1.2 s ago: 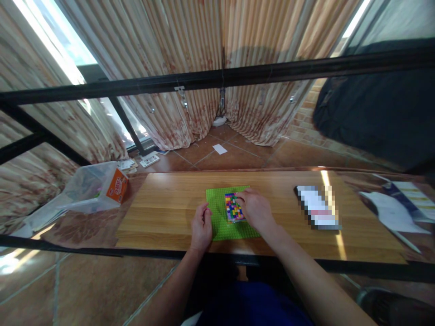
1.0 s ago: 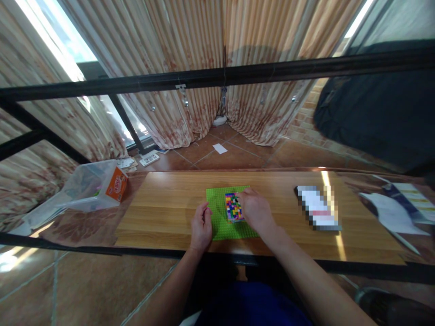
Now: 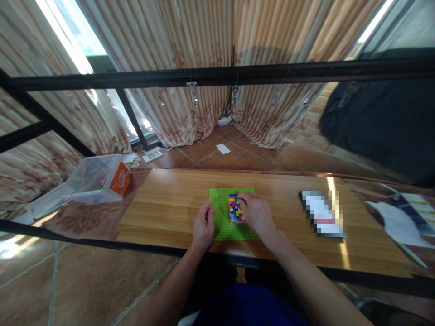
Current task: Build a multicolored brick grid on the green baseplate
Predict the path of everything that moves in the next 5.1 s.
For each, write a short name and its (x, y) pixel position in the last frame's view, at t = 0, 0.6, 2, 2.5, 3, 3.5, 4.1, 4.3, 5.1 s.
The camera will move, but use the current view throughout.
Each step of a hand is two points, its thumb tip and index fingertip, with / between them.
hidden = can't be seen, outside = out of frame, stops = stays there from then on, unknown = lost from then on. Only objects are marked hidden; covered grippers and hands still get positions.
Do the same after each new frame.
small pink brick: hidden hidden hidden (213, 211) (212, 209) (243, 203) (244, 200) (246, 199) (247, 198)
left hand: (212, 211)/(213, 205) (212, 211)/(214, 206) (213, 211)/(214, 205) (213, 211)/(215, 204) (212, 210)/(212, 202) (214, 214)/(213, 203) (210, 214)/(212, 203) (210, 211)/(211, 202) (216, 210)/(220, 212)
right hand: (240, 199)/(236, 200) (241, 199)/(237, 201) (236, 195)/(235, 195) (219, 207)/(215, 205) (213, 208)/(212, 210) (246, 204)/(242, 204) stops

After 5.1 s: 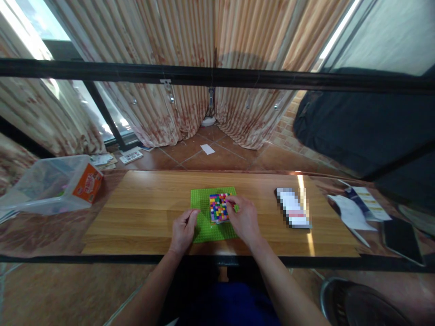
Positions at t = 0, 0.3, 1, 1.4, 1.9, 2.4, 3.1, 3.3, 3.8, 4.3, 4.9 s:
left hand: (197, 212)/(201, 214) (199, 213)/(202, 218) (188, 208)/(195, 214) (189, 209)/(196, 215) (190, 210)/(196, 216) (190, 210)/(196, 216) (191, 210)/(197, 215) (183, 206)/(195, 211) (183, 212)/(185, 207) (191, 214)/(194, 209) (201, 224)/(197, 237)
right hand: (229, 203)/(224, 202) (230, 203)/(225, 201) (226, 201)/(221, 200) (224, 200)/(219, 200) (224, 200)/(221, 199) (224, 199)/(222, 197) (224, 198)/(224, 195) (224, 197)/(224, 194) (227, 203)/(222, 200) (209, 229)/(202, 229) (202, 228)/(193, 223)

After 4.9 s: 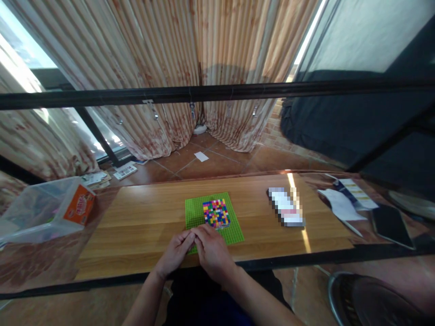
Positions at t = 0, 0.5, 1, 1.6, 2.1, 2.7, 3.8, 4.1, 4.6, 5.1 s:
small magenta brick: hidden hidden (202, 229) (205, 232) (220, 252) (231, 254) (247, 233) (229, 212) (216, 207) (215, 206)
left hand: (195, 234)/(193, 249) (194, 233)/(189, 249) (189, 230)/(194, 234) (196, 233)/(197, 237) (194, 233)/(197, 232) (193, 232)/(196, 231) (196, 230)/(198, 231) stops
right hand: (196, 239)/(187, 234) (195, 235)/(190, 241) (203, 232)/(198, 234) (209, 238)/(200, 235) (222, 260)/(214, 255) (235, 261)/(226, 258) (251, 237)/(246, 234) (232, 214)/(229, 214) (218, 207)/(217, 208) (214, 207)/(216, 202)

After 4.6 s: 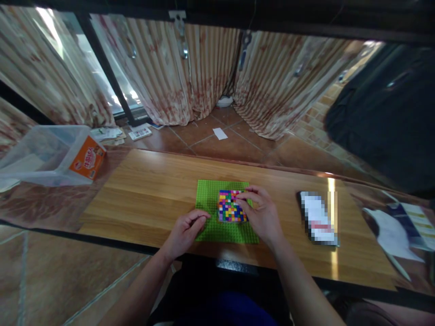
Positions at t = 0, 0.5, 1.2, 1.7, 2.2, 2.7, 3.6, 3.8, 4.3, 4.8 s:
small pink brick: hidden hidden hidden (201, 224) (210, 224) (240, 200) (236, 197) (235, 196) hidden hidden
left hand: (206, 219)/(210, 220) (206, 219)/(211, 219) (205, 217)/(209, 224) (200, 218)/(202, 232) (201, 218)/(204, 231) (204, 221)/(208, 224) (204, 220)/(208, 225) (205, 221)/(208, 225) (194, 218)/(199, 208) (196, 220)/(198, 208)
right hand: (238, 199)/(236, 199) (234, 197)/(235, 191) (243, 199)/(245, 190) (201, 229)/(197, 223) (213, 226)/(207, 224) (244, 202)/(241, 201) (236, 197)/(237, 189) (235, 197)/(236, 190) (256, 206)/(255, 200) (211, 235)/(203, 232)

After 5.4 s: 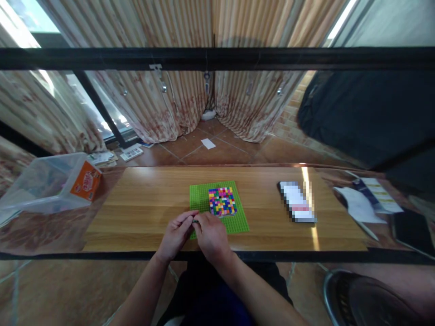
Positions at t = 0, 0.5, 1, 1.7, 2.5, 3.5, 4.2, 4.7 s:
small dark brick: (194, 220) (196, 223) (207, 221) (229, 194) (227, 193) hidden hidden hidden
small white brick: hidden hidden (193, 221) (195, 219) (195, 219) hidden (222, 235) (228, 229)
left hand: (194, 219)/(198, 213) (195, 223)/(196, 228) (192, 221)/(194, 226) (196, 219)/(196, 219) (196, 220)/(197, 219) (211, 229)/(211, 220) (224, 235)/(226, 221) (209, 217)/(200, 201)
right hand: (194, 223)/(194, 225) (198, 223)/(194, 228) (208, 223)/(202, 223) (230, 195)/(228, 193) (227, 194)/(229, 191) (229, 221)/(224, 216) (225, 238)/(218, 241) (230, 232)/(225, 230)

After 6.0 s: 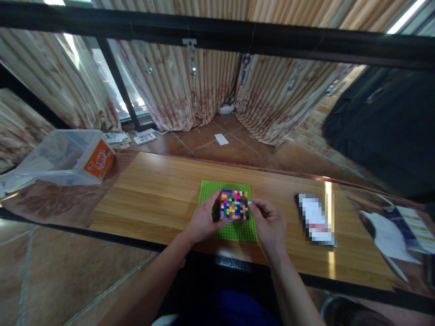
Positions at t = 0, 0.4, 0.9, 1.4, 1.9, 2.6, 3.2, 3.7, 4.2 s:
small white brick: (249, 203) (252, 206) (260, 211) (260, 210) hidden hidden hidden hidden hidden
left hand: (229, 221)/(221, 191) (229, 221)/(221, 192) (247, 227)/(241, 192) (248, 222)/(243, 191) (258, 201)/(243, 191) (257, 175)/(242, 177) (259, 177)/(243, 184) (247, 170)/(243, 174) (226, 192)/(230, 188)
right hand: (251, 204)/(249, 202) (254, 208)/(251, 203) (262, 214)/(258, 211) stops

